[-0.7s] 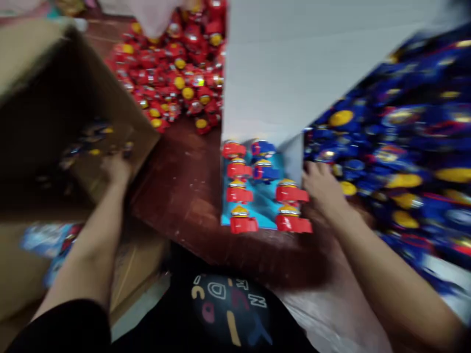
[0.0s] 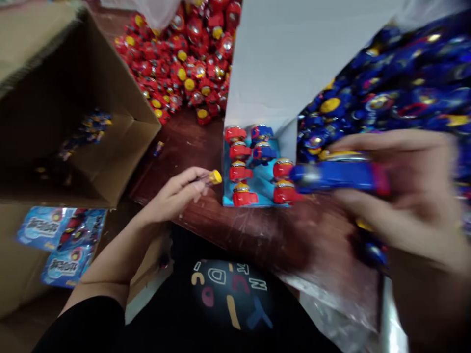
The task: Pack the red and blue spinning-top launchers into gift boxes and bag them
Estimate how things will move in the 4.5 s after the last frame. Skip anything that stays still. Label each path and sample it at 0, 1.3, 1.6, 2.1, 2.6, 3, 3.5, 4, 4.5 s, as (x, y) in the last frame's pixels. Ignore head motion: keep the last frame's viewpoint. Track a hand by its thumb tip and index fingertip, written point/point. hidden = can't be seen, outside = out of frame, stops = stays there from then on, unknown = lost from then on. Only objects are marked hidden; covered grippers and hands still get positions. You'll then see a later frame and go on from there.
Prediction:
blue spinning-top launcher: hidden (339, 164) (265, 173) (262, 171) (266, 173) stops
blue spinning-top launcher: hidden hidden hidden hidden hidden (337, 190) (296, 239) (287, 252) (284, 248)
small yellow-capped tube: (210, 178) (281, 168) hidden hidden hidden hidden hidden hidden hidden
small yellow-capped tube: (158, 149) (158, 149) (158, 149) (188, 164) (208, 174) (205, 185) (243, 230) (282, 280) (302, 340)
left hand: (200, 180)/(207, 177) (258, 212)/(264, 183) (250, 204)/(258, 193) (248, 201)/(257, 192) (209, 178)/(205, 165) (205, 188)/(204, 180) (236, 233)/(236, 240) (254, 257)/(259, 245) (246, 260)/(263, 254)

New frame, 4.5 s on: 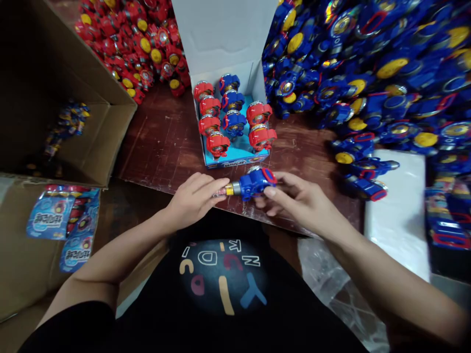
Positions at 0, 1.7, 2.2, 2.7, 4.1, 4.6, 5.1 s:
blue spinning-top launcher: (255, 183) (237, 142) stops
blue spinning-top launcher: hidden hidden (310, 89) (322, 61) (286, 1) (250, 67) outside
small yellow-capped tube: hidden hidden hidden (162, 107) (257, 76) (253, 93) (250, 104)
small yellow-capped tube: hidden hidden hidden (146, 118) (223, 99) (222, 91) (257, 86)
right hand: (263, 195)/(262, 177) (294, 118)/(298, 97) (313, 98)/(312, 87) (326, 82)/(322, 53) outside (240, 81)/(245, 92) outside

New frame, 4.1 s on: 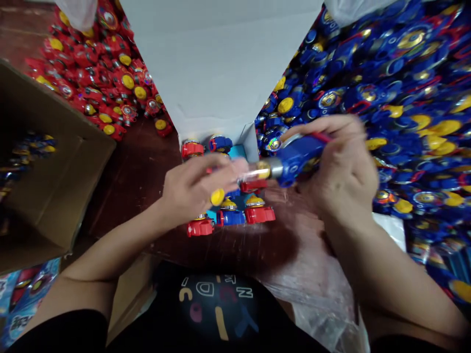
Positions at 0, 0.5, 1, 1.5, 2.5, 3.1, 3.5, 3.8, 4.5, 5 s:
blue spinning-top launcher: (300, 159) (245, 152) (295, 111) (359, 163) (320, 227) (334, 188) (346, 135) (242, 148) (238, 140) (243, 143)
small yellow-capped tube: (255, 173) (248, 170) (244, 168) (248, 176) (259, 204) (267, 186) (280, 140) hidden hidden hidden
small yellow-capped tube: (216, 197) (213, 152) (251, 150) (248, 162) (239, 201) (221, 209) (206, 173) (217, 148) (217, 165) (229, 184)
left hand: (228, 181)/(235, 163) (214, 151)/(223, 141) (242, 150)/(243, 149) (235, 173)/(241, 176) (263, 216)/(263, 200) (255, 196)/(267, 179) (222, 165)/(228, 133) (215, 146)/(224, 141) (228, 164)/(218, 159) (234, 193)/(233, 181)
right hand: (348, 144)/(312, 116) (233, 151)/(238, 150) (349, 83)/(294, 91) (335, 169)/(358, 144) (281, 230)/(298, 212) (307, 194)/(310, 166) (349, 123)/(316, 111) (234, 138)/(236, 138) (232, 135)/(237, 131) (288, 178)/(290, 158)

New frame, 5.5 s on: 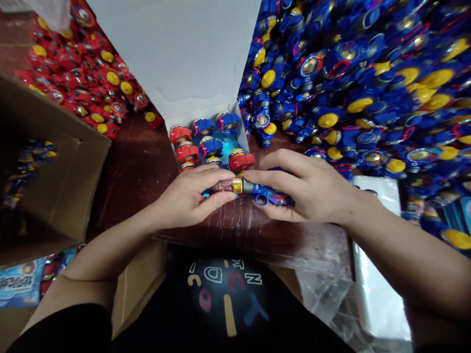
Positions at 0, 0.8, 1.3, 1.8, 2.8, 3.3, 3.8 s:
blue gift box with lid: (208, 152) (208, 152) (208, 152) (208, 152) (212, 176) (202, 174) (211, 176)
blue spinning-top launcher: (210, 147) (210, 147) (210, 147) (210, 147) (204, 160) (197, 169) hidden
blue spinning-top launcher: (215, 169) (215, 169) (215, 169) (215, 169) (210, 181) (204, 189) hidden
blue spinning-top launcher: (223, 194) (223, 194) hidden hidden (214, 206) (206, 230) (206, 230)
blue spinning-top launcher: (227, 123) (227, 123) (227, 123) (227, 123) (223, 136) (217, 149) hidden
blue spinning-top launcher: (271, 192) (280, 137) (284, 110) (235, 138) (228, 156) (223, 167) hidden
small yellow-capped tube: (227, 185) (207, 185) (247, 127) hidden hidden hidden hidden
left hand: (235, 196)/(237, 185) (219, 192)/(223, 181) (252, 192)/(247, 158) (255, 197)/(256, 170) (212, 222)/(168, 184) (92, 105)/(150, 102) (172, 187)/(158, 185)

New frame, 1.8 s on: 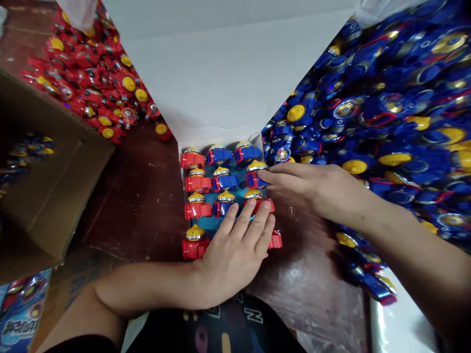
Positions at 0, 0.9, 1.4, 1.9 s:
blue gift box with lid: (227, 191) (221, 211) (213, 217) (222, 218)
blue spinning-top launcher: (224, 180) (216, 192) (210, 214) hidden
blue spinning-top launcher: (224, 205) (220, 217) (214, 237) hidden
blue spinning-top launcher: hidden (221, 254) (214, 308) (214, 308)
blue spinning-top launcher: (247, 154) (242, 171) (240, 200) hidden
blue spinning-top launcher: (257, 176) (246, 197) (243, 219) hidden
left hand: (269, 248)/(275, 216) (214, 265)/(170, 211) (89, 146)/(166, 127) (175, 227)/(160, 222)
right hand: (271, 187)/(254, 179) (279, 227)/(267, 193) (427, 190)/(272, 141) (263, 231)/(270, 216)

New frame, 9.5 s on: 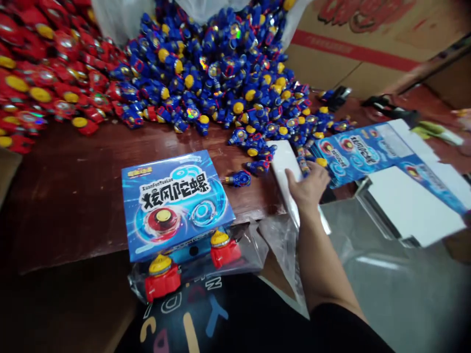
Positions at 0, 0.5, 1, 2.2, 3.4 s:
clear plastic bag: (213, 270) (213, 270) (232, 267) (211, 278) (217, 253)
blue spinning-top launcher: (313, 165) (319, 172) hidden (197, 253) (197, 253)
right hand: (284, 173)/(303, 164) (307, 181)/(328, 171) unknown

